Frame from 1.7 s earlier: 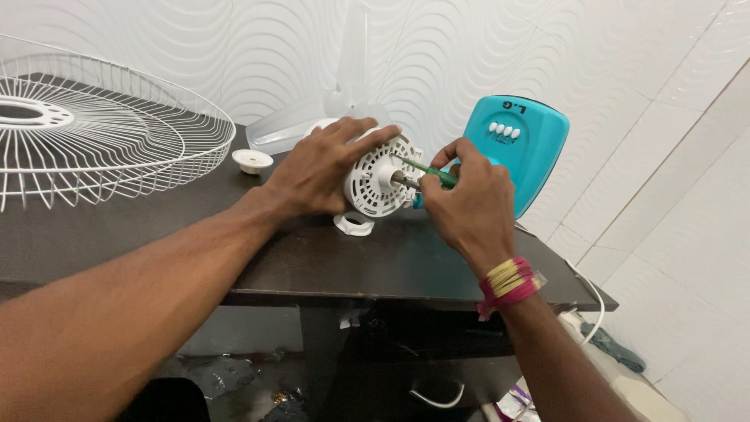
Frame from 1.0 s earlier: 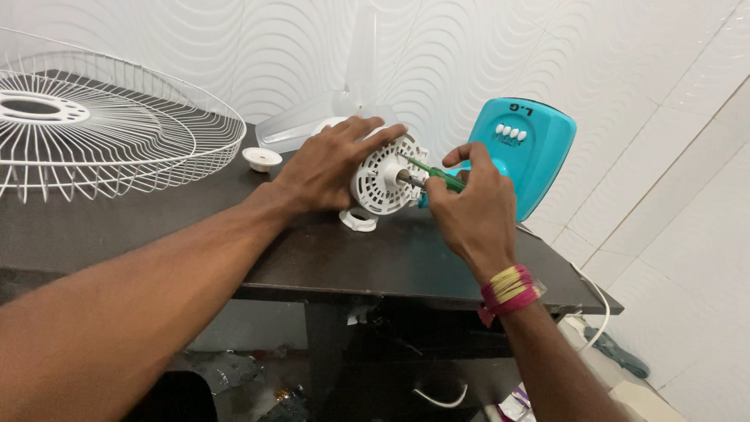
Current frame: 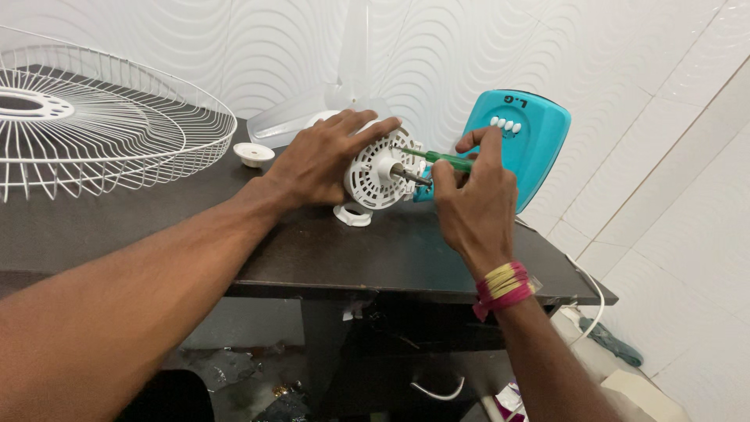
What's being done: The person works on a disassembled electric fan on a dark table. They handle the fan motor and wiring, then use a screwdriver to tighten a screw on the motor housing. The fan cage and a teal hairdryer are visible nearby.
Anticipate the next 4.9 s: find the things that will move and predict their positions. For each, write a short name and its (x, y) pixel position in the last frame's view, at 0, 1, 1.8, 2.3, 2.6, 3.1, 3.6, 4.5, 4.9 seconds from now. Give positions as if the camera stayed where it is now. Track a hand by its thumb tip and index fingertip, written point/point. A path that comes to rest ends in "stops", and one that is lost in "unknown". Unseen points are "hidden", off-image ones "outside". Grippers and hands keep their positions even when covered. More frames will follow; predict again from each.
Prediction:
green-handled screwdriver: (441, 158) (436, 168) (428, 167) (429, 172) (428, 168) (426, 170) (430, 171) (428, 166) (441, 175)
right hand: (446, 162)/(464, 154) (442, 158)/(449, 170) (439, 161)/(447, 169) (434, 169)/(444, 170) (440, 155)/(443, 168) (435, 164)/(439, 173) (434, 169)/(441, 178) (437, 158)/(440, 173) (435, 171)/(449, 175)

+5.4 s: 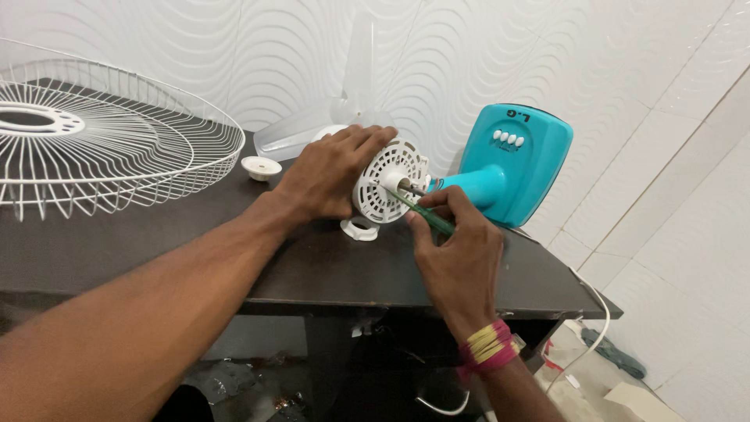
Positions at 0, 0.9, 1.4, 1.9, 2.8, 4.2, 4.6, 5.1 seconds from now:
green-handled screwdriver: (424, 212) (419, 202) (411, 188) (402, 190) (359, 273) (394, 50) (391, 191) (419, 200)
white plastic ring nut: (360, 229) (360, 229) (360, 229) (360, 229) (347, 236) (255, 186) stops
left hand: (373, 210)/(392, 129) (371, 209)/(390, 128) (373, 204)/(387, 127) (380, 207)/(388, 127) (359, 201)/(383, 124) (359, 193)/(385, 123) (366, 204)/(385, 123) (361, 198)/(386, 129)
right hand: (413, 212)/(429, 204) (411, 204)/(421, 191) (409, 192)/(418, 185) (408, 175)/(416, 204) (367, 255)/(383, 249) (352, 58)/(383, 92) (422, 164)/(413, 187) (428, 207)/(424, 195)

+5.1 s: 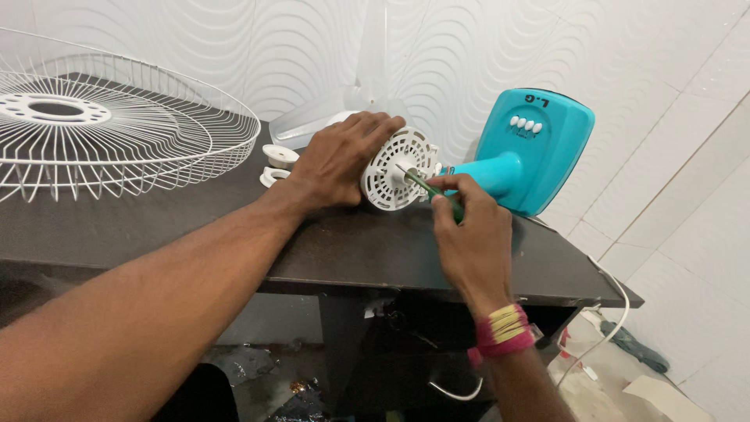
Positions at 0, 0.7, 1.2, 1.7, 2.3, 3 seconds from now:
green-handled screwdriver: (431, 190) (411, 202) (409, 205) (405, 208) (407, 203) (401, 201)
left hand: (374, 189)/(399, 119) (370, 200)/(399, 129) (370, 207)/(397, 136) (391, 152)/(379, 120) (394, 154)/(353, 116) (390, 157)/(357, 117)
right hand: (440, 196)/(436, 185) (414, 208)/(409, 209) (411, 212)/(409, 213) (407, 210)/(412, 224) (410, 206)/(414, 209) (405, 205)/(400, 223)

